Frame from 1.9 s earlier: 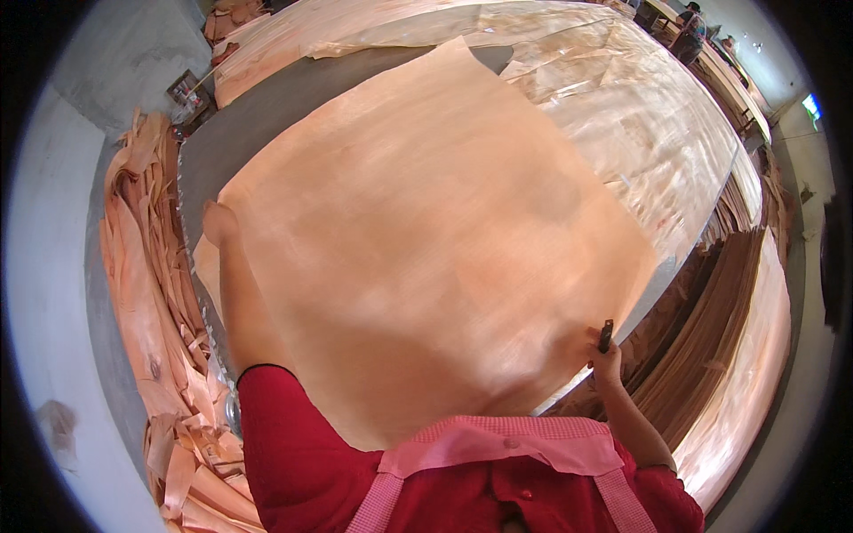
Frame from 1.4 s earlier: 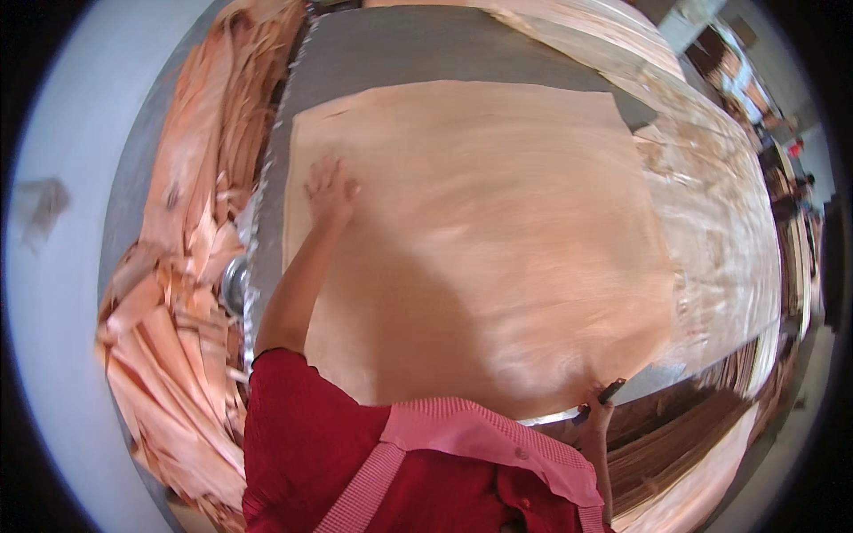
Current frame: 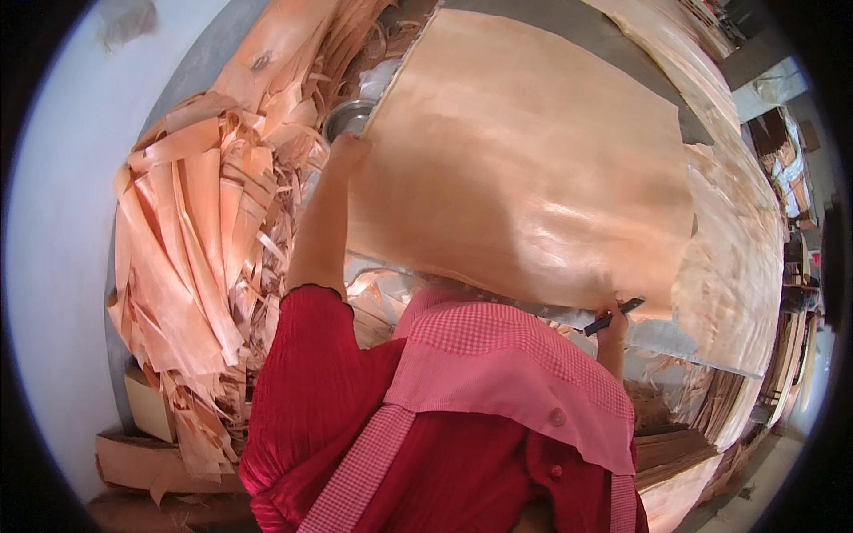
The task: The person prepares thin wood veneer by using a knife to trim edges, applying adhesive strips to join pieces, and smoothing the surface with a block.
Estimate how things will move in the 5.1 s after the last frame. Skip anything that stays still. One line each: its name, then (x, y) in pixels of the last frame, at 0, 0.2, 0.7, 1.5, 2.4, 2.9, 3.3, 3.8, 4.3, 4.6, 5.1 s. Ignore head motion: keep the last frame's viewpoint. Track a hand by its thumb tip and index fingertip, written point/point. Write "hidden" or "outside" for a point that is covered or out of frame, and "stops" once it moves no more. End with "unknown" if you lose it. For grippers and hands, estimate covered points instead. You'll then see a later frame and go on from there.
large thin wood veneer sheet: (526, 167) (525, 183) (557, 209) (567, 210) (567, 217) (559, 222) (562, 215) (565, 204) (565, 184) (573, 179) (625, 188)
black utility knife: (613, 316) (618, 340) (613, 328) (611, 337) (632, 328) (612, 338) (617, 333) (618, 342) (612, 317) (616, 315) (706, 275)
left hand: (368, 147)/(365, 150) (346, 194)/(345, 193) (328, 213)/(321, 199) (330, 215)/(322, 199) (326, 215)/(327, 205) (327, 217)/(329, 206) (329, 215)/(329, 207) (327, 220)/(323, 213) (405, 234)/(400, 218) (543, 229)/(542, 201) (601, 211)/(600, 181)
right hand: (612, 303)/(616, 301) (612, 326)/(617, 319) (598, 329)/(601, 325) (597, 330)/(601, 327) (624, 322)/(639, 313) (597, 332)/(607, 325) (602, 330)/(611, 323) (616, 341)/(624, 332) (615, 321)/(618, 307) (620, 321)/(619, 307) (697, 270)/(694, 269)

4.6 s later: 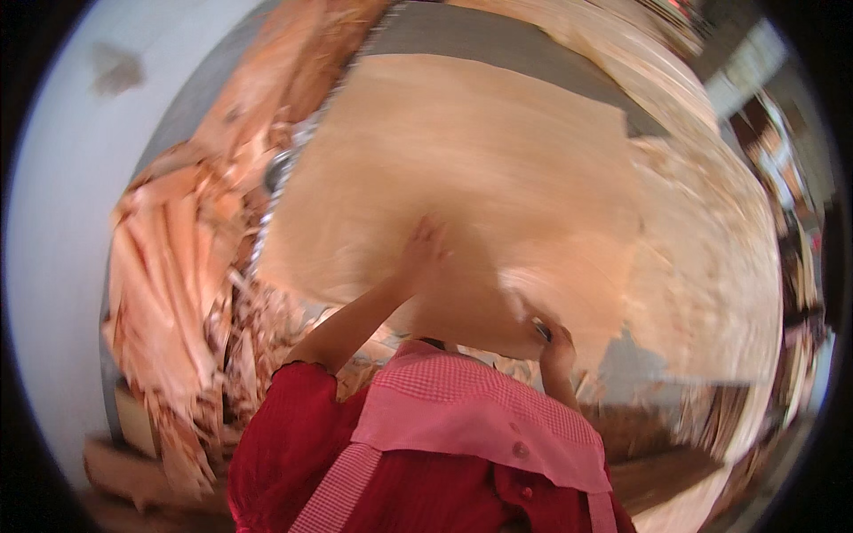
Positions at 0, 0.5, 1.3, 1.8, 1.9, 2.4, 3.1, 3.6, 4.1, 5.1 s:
large thin wood veneer sheet: (460, 193) (527, 191) (527, 191) (527, 191) (527, 191) (446, 174) (461, 186) (471, 204) (461, 202) (461, 202)
black utility knife: (542, 329) (661, 269) (695, 255) (691, 273) (691, 273) (542, 289) (541, 290) (534, 285) (530, 272) (588, 307)
left hand: (444, 249)/(438, 222) (513, 221)/(506, 190) (553, 238)/(551, 211) (403, 188)/(393, 169) (342, 170)/(335, 156) (325, 126)/(319, 130) (327, 134)/(313, 136) (322, 132)/(313, 118) (405, 299)/(409, 270) (550, 257)/(554, 234)
right hand: (549, 335)/(546, 320) (646, 265)/(645, 265) (698, 242)/(699, 248) (689, 258)/(691, 257) (679, 267)/(684, 260) (543, 292)/(550, 264) (542, 289)/(549, 262) (535, 287)/(547, 262) (530, 277)/(541, 256) (582, 316)/(582, 310)

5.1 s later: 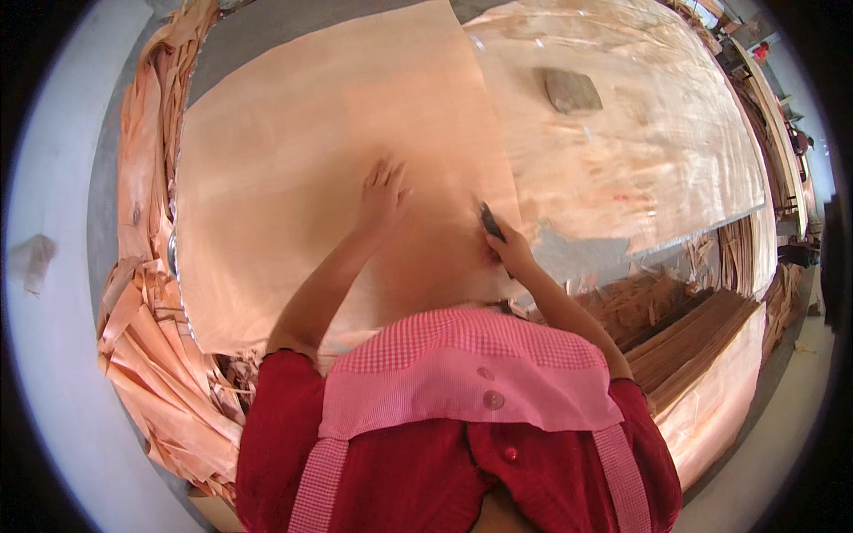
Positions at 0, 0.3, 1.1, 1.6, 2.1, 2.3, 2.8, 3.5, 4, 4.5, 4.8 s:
black utility knife: (492, 225) (492, 205) (485, 80) (472, 72) (374, 102) (373, 106) (407, 90) (443, 57) (491, 12) (391, 113) (399, 105)
left hand: (414, 198)/(408, 172) (415, 144)/(400, 118) (423, 60)/(413, 45) (316, 79)/(299, 71) (370, 124)/(338, 101) (375, 124)/(341, 100) (372, 113)/(363, 94) (400, 95)/(396, 80) (402, 93)/(395, 79) (379, 129)/(367, 110) (389, 127)/(372, 108)
right hand: (489, 239)/(488, 230) (485, 202)/(480, 199) (478, 74)/(475, 74) (469, 61)/(464, 63) (390, 99)/(371, 97) (388, 103)/(370, 101) (417, 81)/(397, 87) (456, 45)/(435, 54) (505, 13)/(483, 7) (402, 120)/(398, 104) (401, 116)/(399, 99)

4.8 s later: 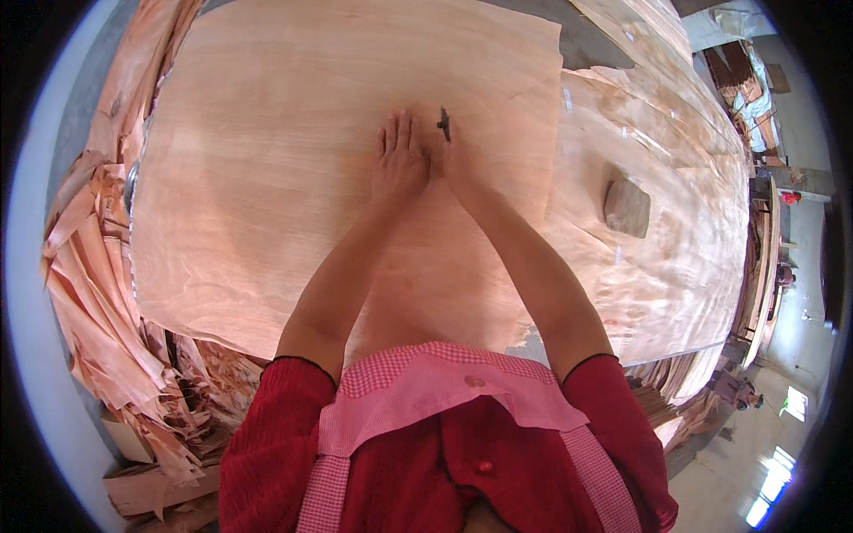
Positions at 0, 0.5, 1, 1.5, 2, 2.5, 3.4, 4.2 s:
black utility knife: (445, 127) (441, 144) (456, 201) (511, 193) (432, 200) (487, 283) (527, 240) hidden
small angular veneer piece: hidden hidden hidden hidden hidden hidden (483, 214) (618, 394)
left hand: (422, 149)/(413, 117) (424, 149)/(420, 120) (412, 162)/(414, 145) (408, 175)/(414, 157) (413, 213)/(417, 187) (435, 235)/(443, 209) (419, 233)/(404, 209) (441, 244)/(446, 220)
right hand: (442, 142)/(449, 118) (452, 167)/(458, 140) (490, 204)/(462, 193) (536, 195)/(512, 182) (446, 228)/(444, 199) (499, 313)/(495, 281) (529, 238)/(535, 233) (652, 423)/(653, 428)

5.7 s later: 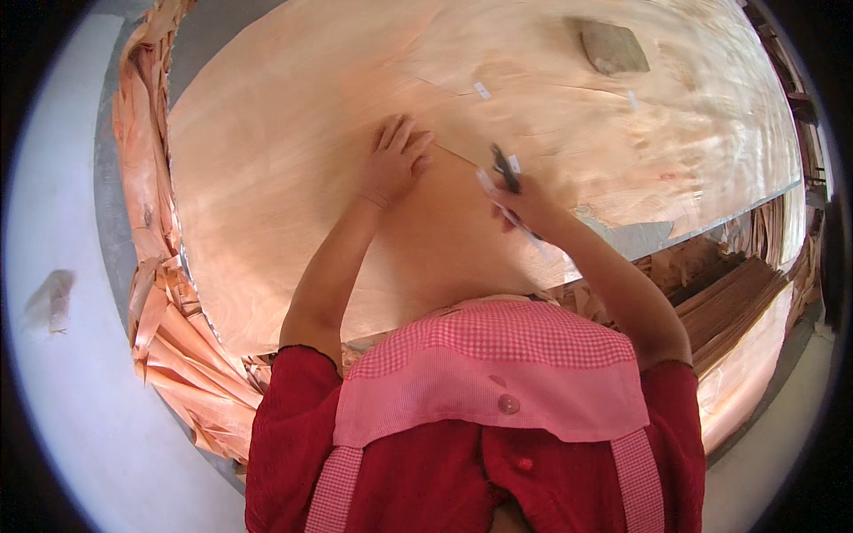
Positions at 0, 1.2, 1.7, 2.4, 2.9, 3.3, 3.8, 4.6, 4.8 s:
black utility knife: (507, 171) (508, 118) (493, 126) (415, 73) (591, 208) (496, 271) (294, 284) (243, 312) (210, 319)
short white adhesive strip: (507, 211) (487, 139) (460, 112) (386, 70) (387, 68) hidden hidden hidden hidden
left hand: (426, 158)/(426, 135) (420, 148)/(424, 127) (448, 131)/(456, 116) (391, 96)/(389, 72) (343, 135)/(327, 115) (398, 362)/(379, 351) (322, 414)/(325, 411) (186, 283)/(187, 276) (199, 218)/(198, 215)
right hand: (489, 188)/(498, 203) (484, 134)/(485, 140) (482, 139)/(486, 145) (393, 72)/(395, 79) (568, 194)/(563, 194) (470, 269)/(466, 262) (278, 283)/(281, 281) (231, 301)/(241, 291) (204, 311)/(210, 300)

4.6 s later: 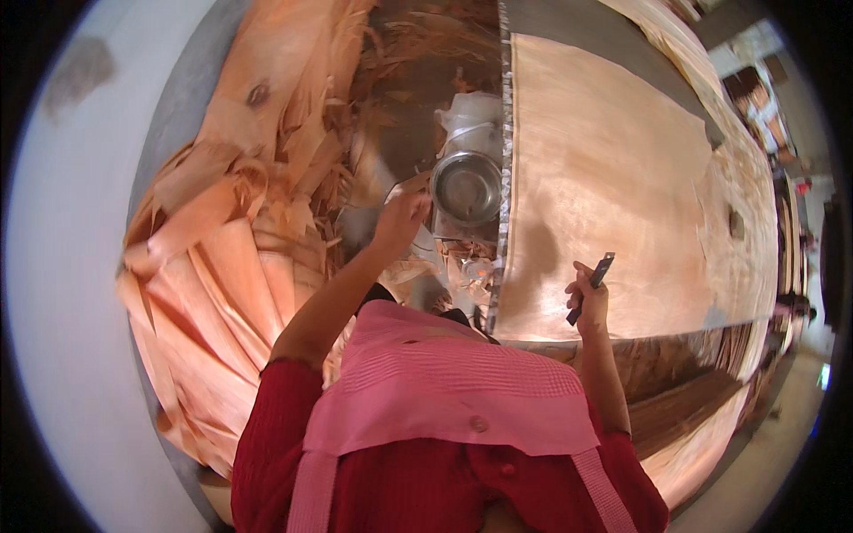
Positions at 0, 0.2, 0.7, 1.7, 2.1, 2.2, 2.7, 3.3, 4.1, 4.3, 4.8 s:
black utility knife: (590, 288) (536, 279) (487, 199) (437, 246) (466, 229) (468, 226) (474, 230) (496, 211) (453, 318) (456, 327) hidden
long white adhesive strip: hidden (460, 139) (480, 157) (431, 229) (457, 214) (455, 214) (453, 216) (377, 247) (277, 291) (275, 308) hidden
left hand: (424, 209)/(427, 201) (452, 148)/(446, 144) (389, 211)/(399, 201) (434, 222)/(431, 219) (455, 207)/(453, 204) (451, 209)/(450, 205) (466, 192)/(463, 191) (475, 179)/(474, 176) (169, 262)/(170, 265) (206, 299)/(210, 301) (349, 373)/(350, 370)
right hand: (580, 271)/(575, 265) (524, 264)/(522, 256) (463, 194)/(460, 205) (430, 242)/(434, 243) (466, 227)/(478, 217) (463, 226)/(478, 216) (465, 220)/(471, 220) (478, 202)/(473, 204) (448, 324)/(452, 324) (445, 336)/(448, 328) (470, 199)/(479, 195)

